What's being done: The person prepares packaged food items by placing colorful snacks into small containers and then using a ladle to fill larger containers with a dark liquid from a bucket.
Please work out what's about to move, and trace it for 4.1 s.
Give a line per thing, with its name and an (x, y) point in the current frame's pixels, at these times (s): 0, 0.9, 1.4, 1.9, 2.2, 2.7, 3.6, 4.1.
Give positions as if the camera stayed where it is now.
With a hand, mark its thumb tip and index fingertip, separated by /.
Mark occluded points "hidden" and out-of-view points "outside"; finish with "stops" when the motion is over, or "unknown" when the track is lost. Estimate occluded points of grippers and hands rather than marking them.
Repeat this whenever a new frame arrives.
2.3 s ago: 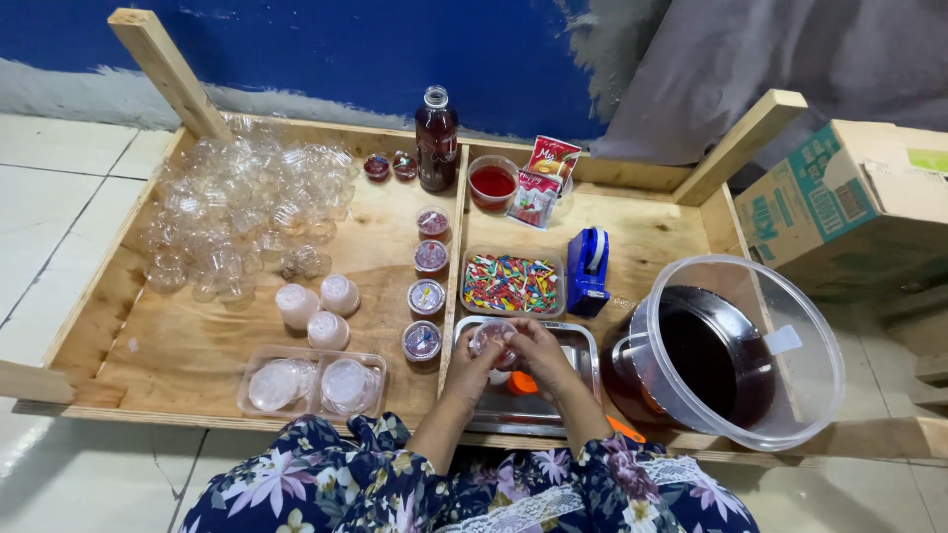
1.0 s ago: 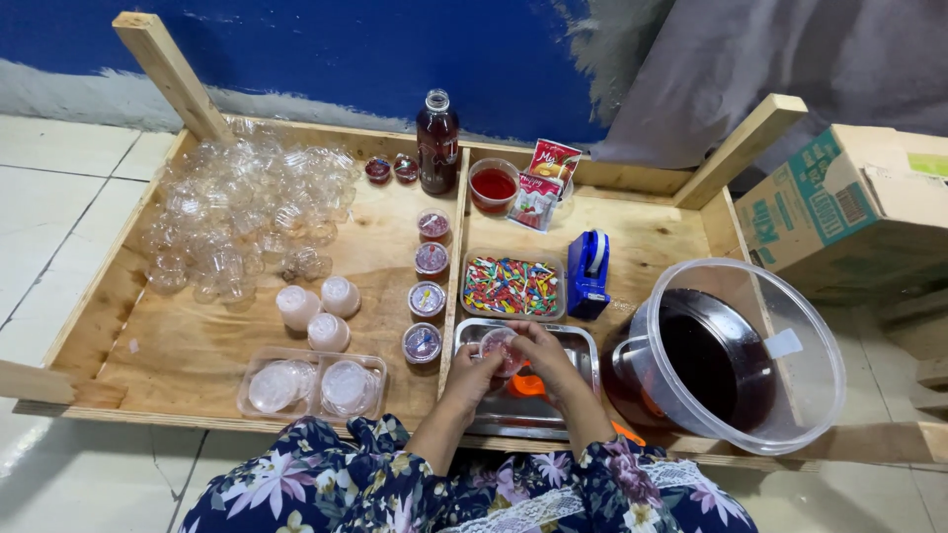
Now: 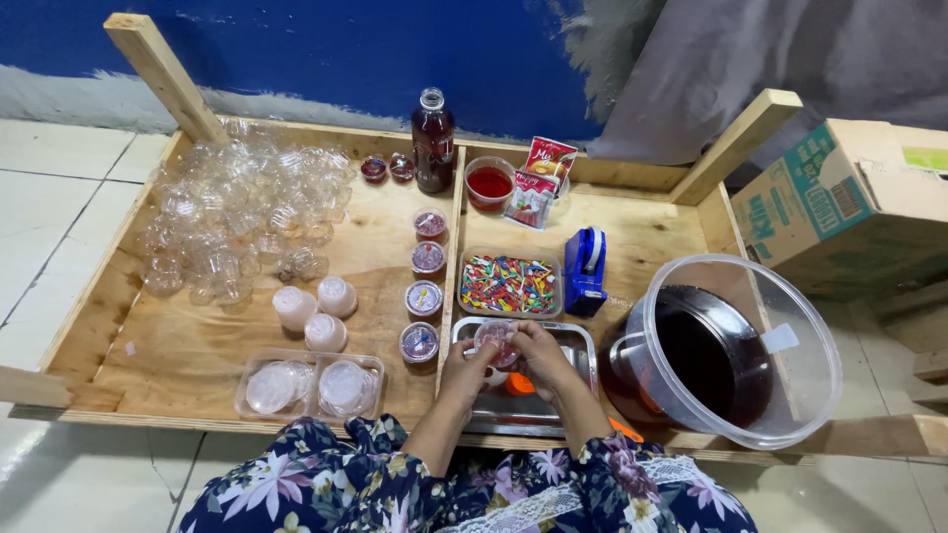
left hand: (500, 342)/(480, 343) (505, 351)/(493, 341) (500, 347)/(478, 334) (510, 345)/(486, 340) (508, 348)/(488, 343) (507, 352)/(501, 343) (506, 352)/(500, 342) (489, 343)/(489, 328)
right hand: (503, 338)/(504, 331) (503, 342)/(497, 323) (500, 343)/(496, 333) (507, 335)/(507, 329) (505, 339)/(505, 331) (504, 337)/(501, 322) (499, 324)/(502, 319) (517, 287)/(508, 281)

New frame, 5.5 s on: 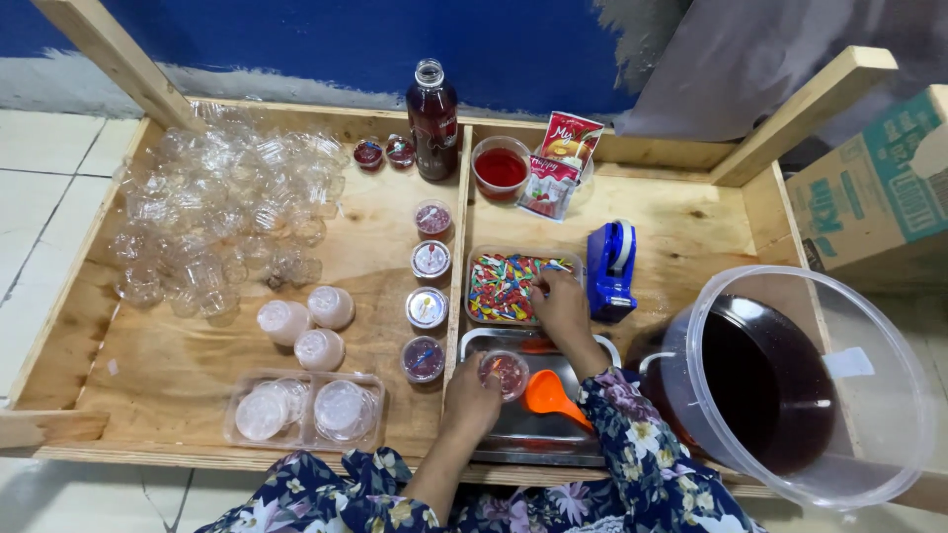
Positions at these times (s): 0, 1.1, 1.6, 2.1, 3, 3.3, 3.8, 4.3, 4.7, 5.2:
tiny colored plastic spoon: hidden hidden hidden hidden hidden hidden (524, 279) (515, 356) (513, 365) (516, 364)
left hand: (490, 373)/(491, 359) (496, 359)/(487, 356) (490, 287)/(489, 281) (510, 286)/(516, 278) (503, 282)/(500, 282) (503, 281)/(501, 278) (521, 288)/(523, 284) (505, 362)/(508, 355) (502, 383)/(506, 366) (508, 385)/(510, 366)
right hand: (536, 290)/(535, 289) (531, 297)/(530, 292) (527, 289)/(527, 285) (522, 288)/(522, 285) (514, 293)/(513, 290) (513, 295)/(513, 291) (531, 289)/(529, 277) (520, 358)/(518, 348) stops

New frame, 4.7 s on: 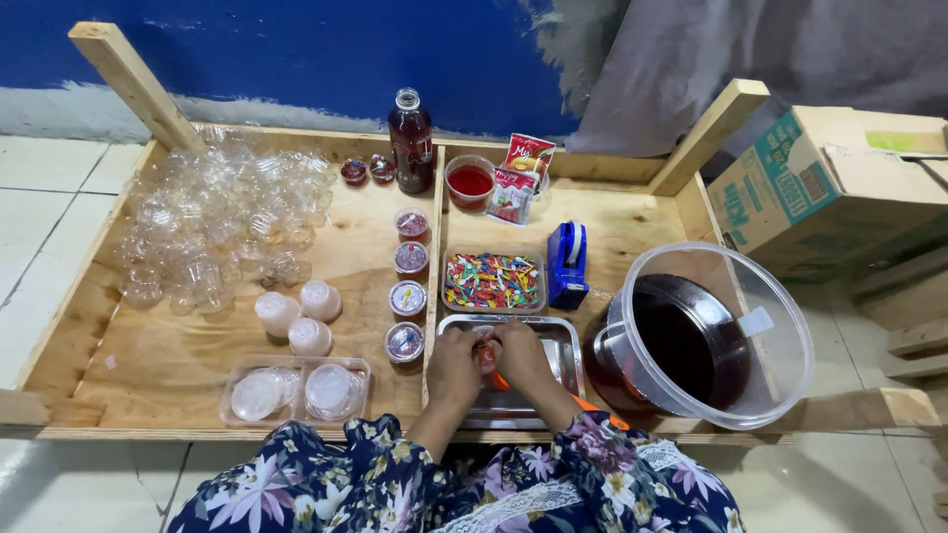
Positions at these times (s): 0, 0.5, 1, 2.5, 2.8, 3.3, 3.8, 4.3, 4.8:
strip of clear tape: hidden hidden hidden hidden hidden hidden hidden (569, 296) (527, 299)
left hand: (476, 355)/(480, 341) (482, 358)/(483, 340) (478, 350)/(479, 340) (574, 277)/(569, 293) (572, 272)/(568, 294) (570, 267)/(568, 290) (567, 277)/(568, 300) (571, 288)/(568, 304) (546, 306)/(541, 296)
right hand: (490, 343)/(492, 340) (492, 339)/(492, 334) (494, 333)/(493, 328) (573, 282)/(580, 280) (570, 284)/(574, 287) (575, 296)/(583, 299) (569, 298)/(570, 307) (564, 305)/(563, 311) (526, 296)/(522, 291)

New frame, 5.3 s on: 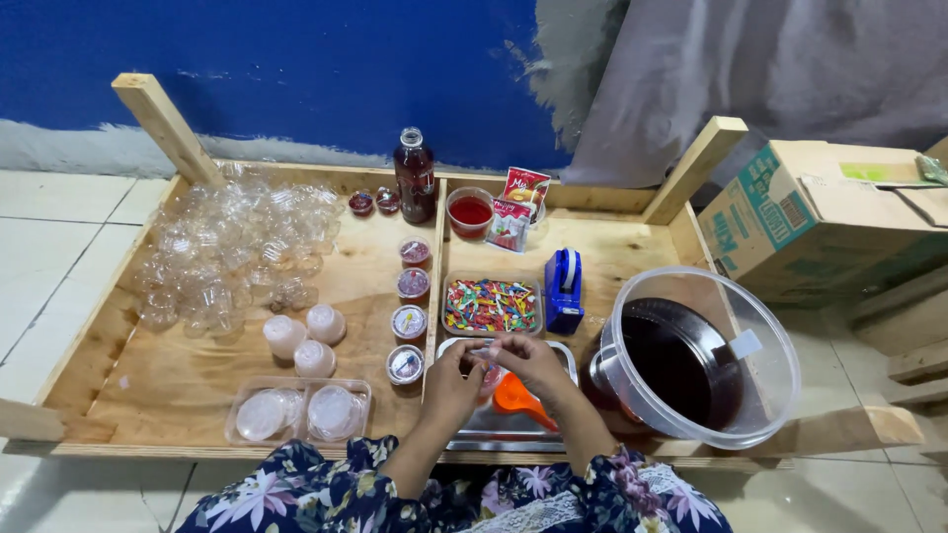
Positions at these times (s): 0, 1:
left hand: (485, 366)/(485, 343) (477, 377)/(463, 360)

